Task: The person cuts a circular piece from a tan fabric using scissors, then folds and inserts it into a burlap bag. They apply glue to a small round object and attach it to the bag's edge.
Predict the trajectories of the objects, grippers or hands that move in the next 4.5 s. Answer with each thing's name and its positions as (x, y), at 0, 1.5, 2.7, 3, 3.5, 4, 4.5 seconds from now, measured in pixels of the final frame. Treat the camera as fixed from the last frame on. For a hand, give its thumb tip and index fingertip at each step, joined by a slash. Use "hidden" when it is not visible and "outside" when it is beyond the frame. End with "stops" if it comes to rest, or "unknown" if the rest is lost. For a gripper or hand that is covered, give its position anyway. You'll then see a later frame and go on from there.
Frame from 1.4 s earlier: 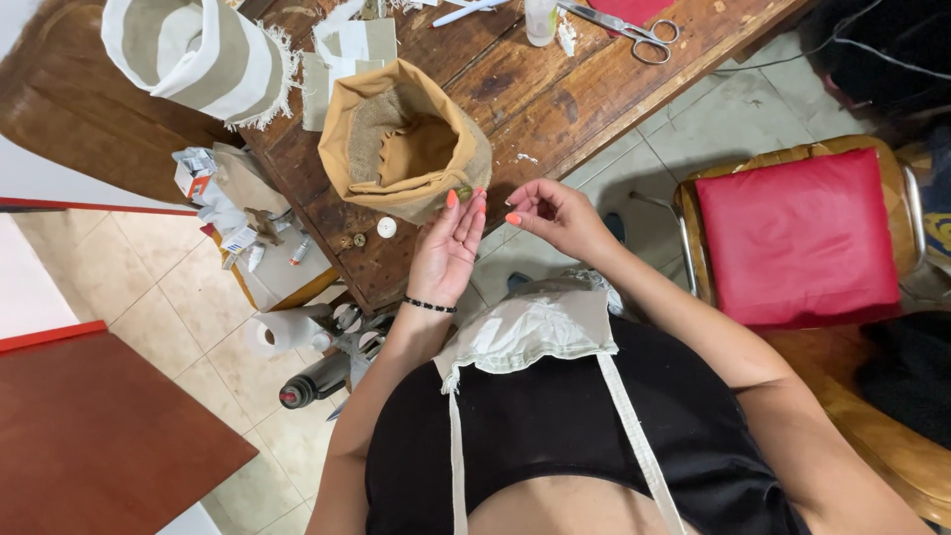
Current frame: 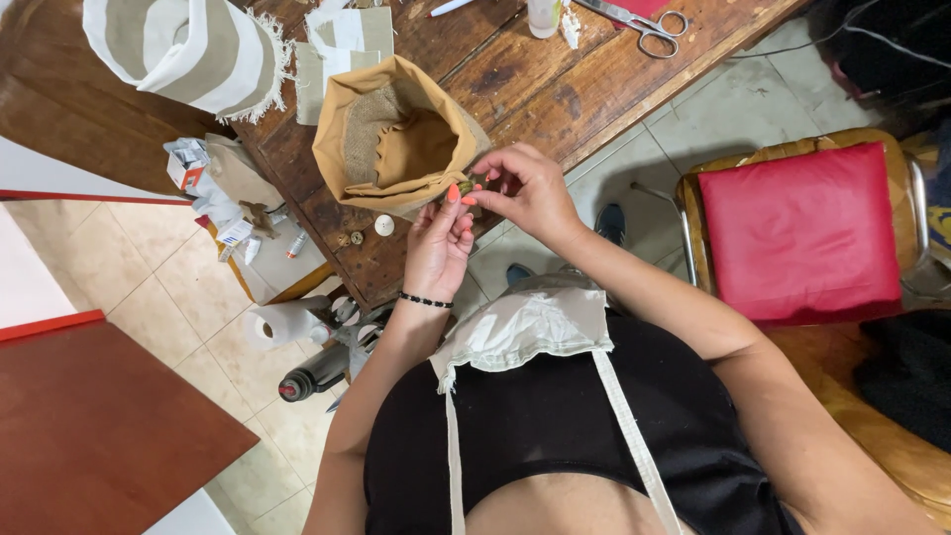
burlap bag with tan fabric lining: (401, 138) (401, 138) (395, 138) (396, 138) (395, 139) (395, 135) (452, 214)
small olive-green button: (468, 186) (454, 184) (457, 185) (457, 183) (455, 182) (451, 184) (423, 173)
left hand: (457, 188)/(443, 216) (452, 228)/(418, 237) (448, 196)/(428, 201) (445, 195)/(429, 198) (447, 193)/(430, 195) (439, 204)/(425, 189) (427, 190)/(422, 177)
right hand: (466, 198)/(477, 169) (455, 197)/(458, 173) (460, 202)/(461, 181) (456, 195)/(457, 176) (455, 191)/(458, 177) (456, 190)/(459, 177) (433, 177)/(442, 171)

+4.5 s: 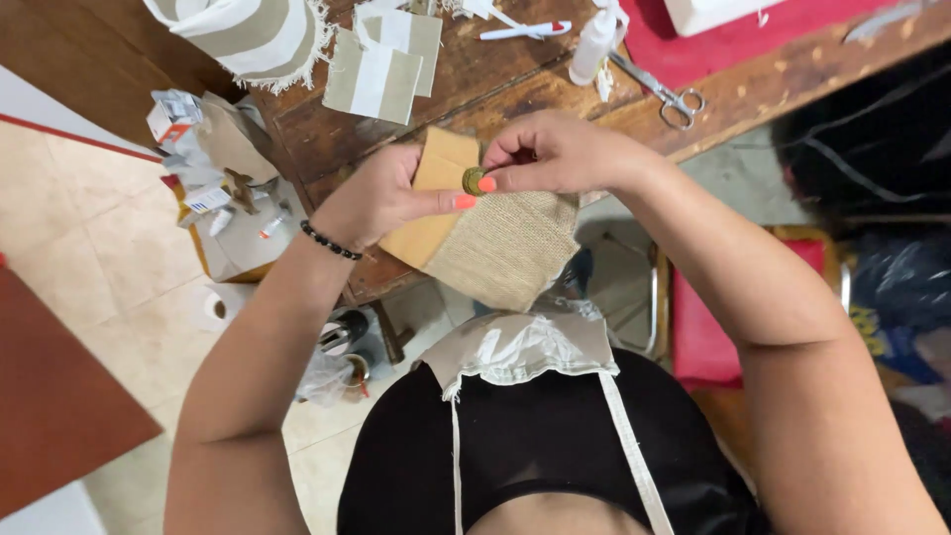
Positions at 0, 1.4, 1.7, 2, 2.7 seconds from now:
burlap bag with tan fabric lining: (487, 226) (480, 243) (473, 248) (476, 248) (484, 228)
small olive-green button: (474, 181) (469, 213) (463, 218) (467, 215) (468, 208)
left hand: (481, 198)/(473, 184) (475, 207)/(471, 209) (468, 233)/(460, 226) (475, 220)/(466, 215) (466, 220)/(461, 215)
right hand: (485, 187)/(491, 183) (467, 229)/(472, 214) (471, 230)/(476, 215) (472, 231)/(474, 217) (587, 180)/(599, 203)

